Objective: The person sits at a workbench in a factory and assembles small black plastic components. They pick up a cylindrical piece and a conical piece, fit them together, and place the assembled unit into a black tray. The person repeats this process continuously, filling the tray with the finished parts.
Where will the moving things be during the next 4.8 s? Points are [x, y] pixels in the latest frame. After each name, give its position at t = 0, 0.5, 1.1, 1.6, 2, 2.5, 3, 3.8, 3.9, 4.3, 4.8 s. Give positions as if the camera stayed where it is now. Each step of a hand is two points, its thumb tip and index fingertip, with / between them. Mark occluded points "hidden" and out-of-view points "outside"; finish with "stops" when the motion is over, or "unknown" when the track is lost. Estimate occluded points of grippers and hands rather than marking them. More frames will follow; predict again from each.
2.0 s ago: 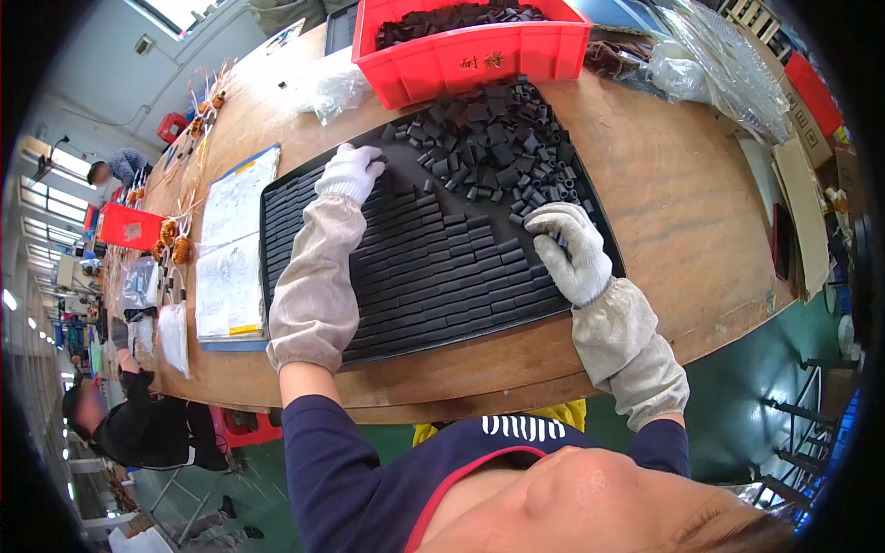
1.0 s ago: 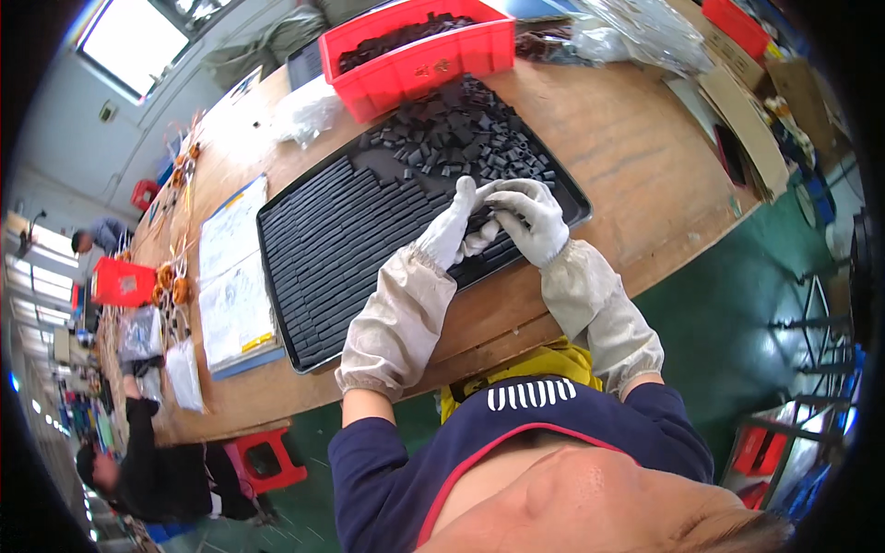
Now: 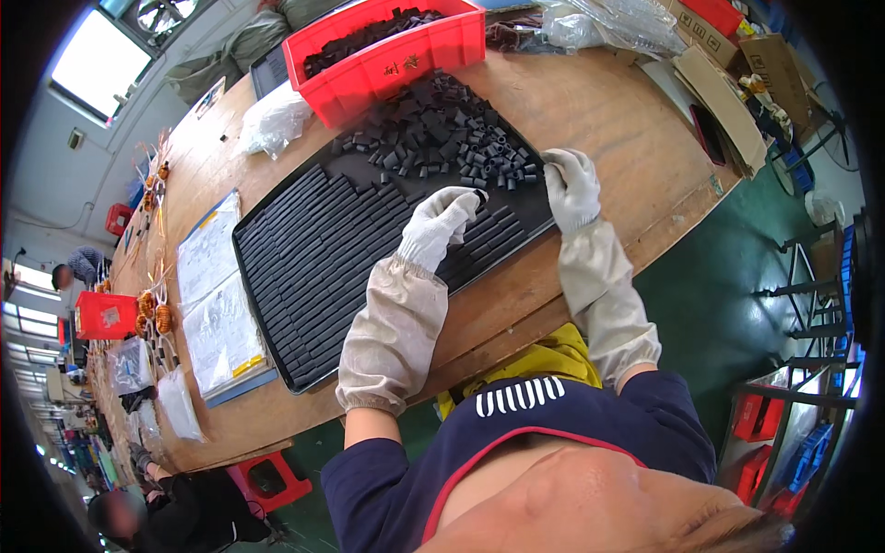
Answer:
flat black plastic sleeve: [480, 198] [498, 200] [492, 211] [489, 218] [487, 203] [496, 203] hidden hidden hidden [498, 196] [494, 193]
small black cylinder: hidden [533, 180] [506, 209] [497, 216] hidden hidden hidden hidden hidden hidden hidden
small black cylinder: hidden hidden hidden hidden hidden hidden [519, 150] [511, 174] [511, 178] [507, 191] [505, 184]
left hand: [470, 198]/[477, 198] [489, 208]/[498, 200] [495, 219]/[498, 210] [494, 224]/[495, 218] [482, 214]/[483, 204] [495, 214]/[493, 202] [493, 217]/[499, 202] [480, 179]/[491, 184] [484, 180]/[494, 185] [501, 195]/[497, 191] [496, 196]/[493, 193]
right hand: [545, 169]/[543, 158] [539, 183]/[543, 170] [512, 214]/[508, 202] [504, 225]/[500, 214] [525, 158]/[523, 150] [513, 177]/[514, 159] [526, 155]/[525, 144] [507, 214]/[493, 202] [510, 207]/[498, 195] [517, 191]/[507, 180] [511, 189]/[507, 172]

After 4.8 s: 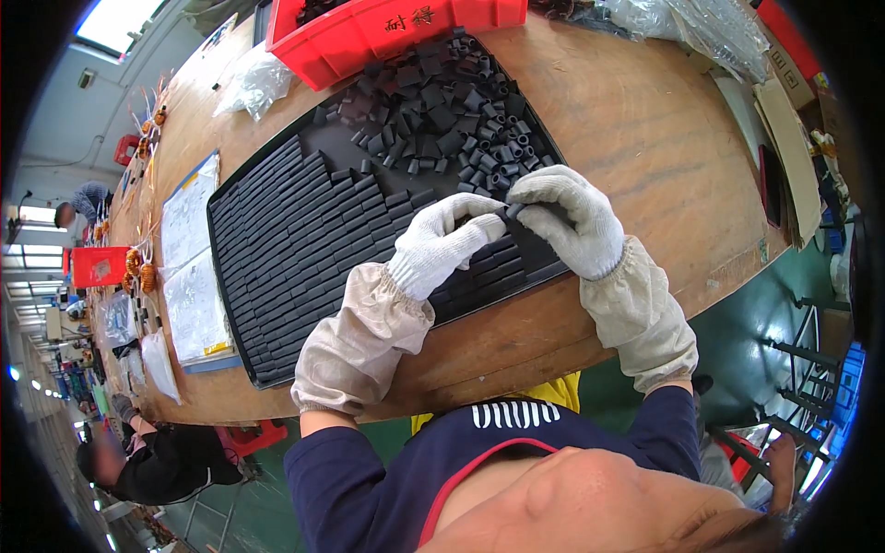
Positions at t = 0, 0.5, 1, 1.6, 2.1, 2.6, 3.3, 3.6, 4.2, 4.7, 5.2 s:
flat black plastic sleeve: [499, 214] [500, 215] [340, 156] hidden hidden hidden hidden hidden hidden hidden hidden
flat black plastic sleeve: hidden hidden hidden hidden [463, 216] [477, 229] [498, 233] [500, 224] [497, 228] [400, 179] hidden
small black cylinder: hidden hidden hidden hidden [562, 167] [498, 228] [510, 232] [526, 207] [508, 227] hidden hidden
left hand: [499, 222]/[499, 211] [503, 223]/[503, 209] [338, 165]/[333, 151] [362, 163]/[363, 134] [470, 226]/[483, 186] [492, 236]/[504, 215] [500, 241]/[504, 227] [490, 233]/[495, 222] [496, 238]/[498, 222] [398, 189]/[396, 169] [395, 189]/[389, 177]
right hand: [521, 217]/[520, 196] [515, 223]/[511, 204] [518, 207]/[514, 192] [559, 161]/[561, 148] [565, 180]/[571, 162] [513, 233]/[498, 206] [519, 237]/[503, 219] [523, 218]/[523, 185] [514, 237]/[512, 218] [527, 208]/[522, 184] [554, 176]/[553, 161]

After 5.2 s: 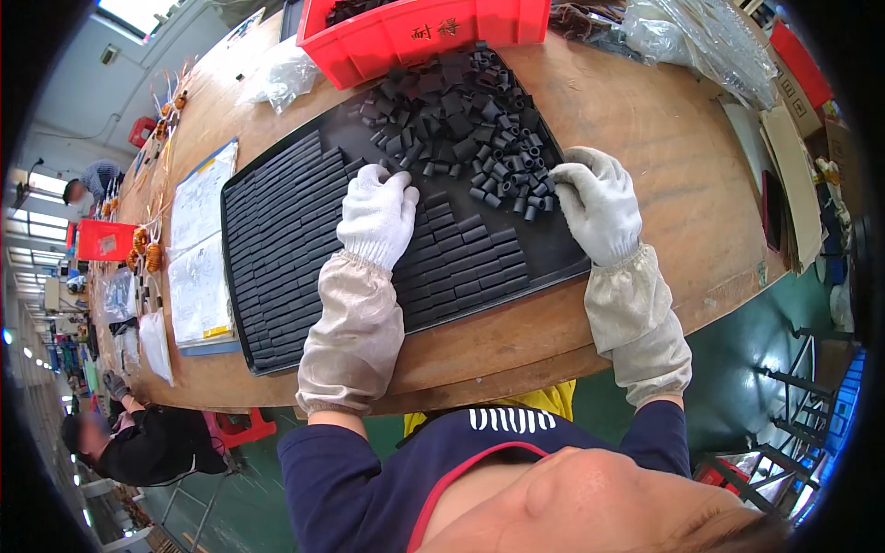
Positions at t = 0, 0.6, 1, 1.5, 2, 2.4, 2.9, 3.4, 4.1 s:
flat black plastic sleeve: hidden [477, 223] [488, 239] [498, 238] [502, 234] [497, 227] [352, 150] hidden hidden
small black cylinder: hidden [541, 188] [528, 209] [510, 239] [514, 226] [509, 230] hidden hidden hidden
left hand: [408, 191]/[403, 178] [474, 226]/[496, 196] [506, 247]/[510, 207] [499, 244]/[505, 231] [500, 242]/[504, 232] [492, 234]/[500, 220] [347, 160]/[347, 145] [382, 163]/[375, 149] [506, 233]/[499, 218]
right hand: [561, 188]/[561, 174] [546, 205]/[546, 188] [519, 250]/[497, 234] [526, 234]/[510, 225] [524, 234]/[519, 217] [518, 238]/[511, 220] [521, 220]/[518, 205] [530, 209]/[526, 193] [508, 246]/[509, 212]

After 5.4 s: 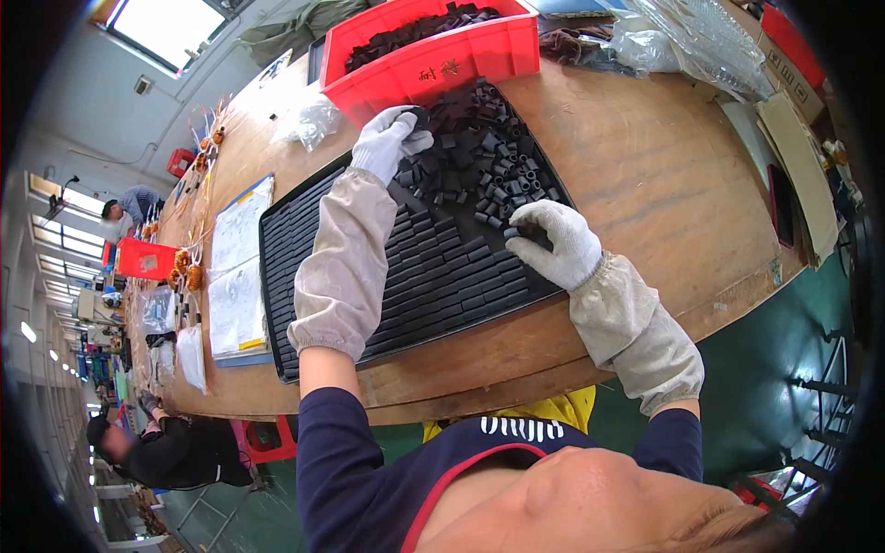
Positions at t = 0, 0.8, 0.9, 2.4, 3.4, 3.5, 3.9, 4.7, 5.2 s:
flat black plastic sleeve: [419, 119] [444, 272] [440, 271] [467, 223] [434, 205] [380, 165] hidden hidden hidden
small black cylinder: [512, 232] [451, 269] [446, 268] [497, 194] hidden hidden hidden hidden hidden
flat black plastic sleeve: hidden hidden hidden hidden hidden hidden hidden [451, 237] [477, 263]
small black cylinder: hidden hidden hidden hidden hidden hidden hidden [480, 220] [486, 254]
left hand: [409, 115]/[421, 113] [435, 242]/[452, 252] [433, 240]/[450, 250] [458, 231]/[469, 217] [429, 214]/[432, 195] [378, 173]/[377, 159] [356, 176]/[344, 171] [433, 201]/[471, 199] [458, 214]/[502, 227]
right hand: [514, 244]/[517, 222] [463, 266]/[443, 262] [457, 266]/[440, 264] [510, 200]/[500, 187] [490, 235]/[482, 226] [491, 233]/[484, 224] [488, 235]/[481, 227] [491, 230]/[485, 213] [490, 275]/[472, 244]

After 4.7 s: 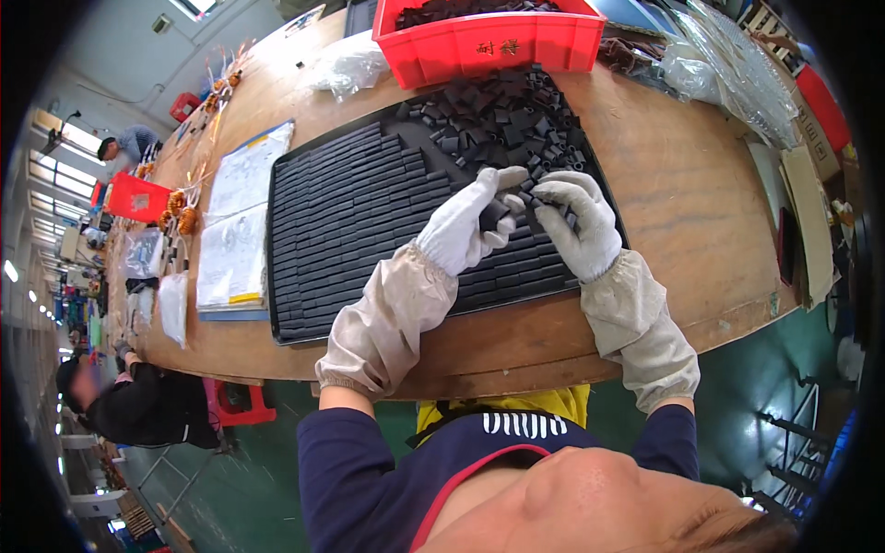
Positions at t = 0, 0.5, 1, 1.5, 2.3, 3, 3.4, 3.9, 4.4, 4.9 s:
flat black plastic sleeve: [494, 212] [518, 242] [530, 232] [544, 230] [537, 218] [533, 213] [533, 215] [537, 211] [534, 216] [538, 227]
small black cylinder: [532, 199] [529, 235] [540, 225] hidden hidden hidden hidden hidden hidden hidden
small black cylinder: hidden hidden hidden hidden hidden hidden [600, 206] [555, 213] [545, 218] [549, 226]
left hand: [485, 171]/[519, 178] [513, 189]/[545, 211] [524, 209]/[543, 231] [537, 230]/[549, 231] [522, 211]/[538, 215] [519, 206]/[535, 209] [518, 206]/[535, 209] [523, 207]/[531, 205] [527, 213]/[530, 207] [541, 232]/[541, 222]
right hand: [541, 211]/[540, 193] [529, 256]/[518, 222] [548, 235]/[547, 219] [610, 175]/[611, 163] [616, 178]/[616, 167] [600, 190]/[600, 180] [607, 213]/[608, 190] [556, 227]/[557, 203] [554, 227]/[545, 210] [557, 229]/[546, 213]

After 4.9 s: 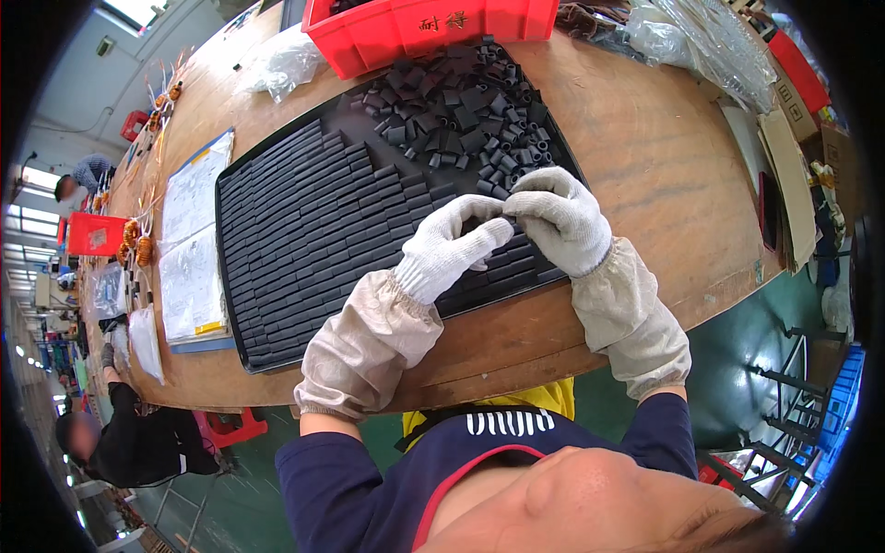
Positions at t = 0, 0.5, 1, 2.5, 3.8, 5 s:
small black cylinder: hidden hidden hidden hidden [556, 196] [512, 215]
left hand: [506, 225]/[505, 212] [495, 217]/[494, 213] [498, 216]/[497, 209] [488, 206]/[511, 210] [492, 212]/[501, 210] [496, 215]/[503, 213]
right hand: [523, 218]/[509, 205] [523, 213]/[518, 197] [518, 217]/[513, 199] [518, 228]/[509, 214] [560, 208]/[566, 186] [519, 222]/[522, 207]

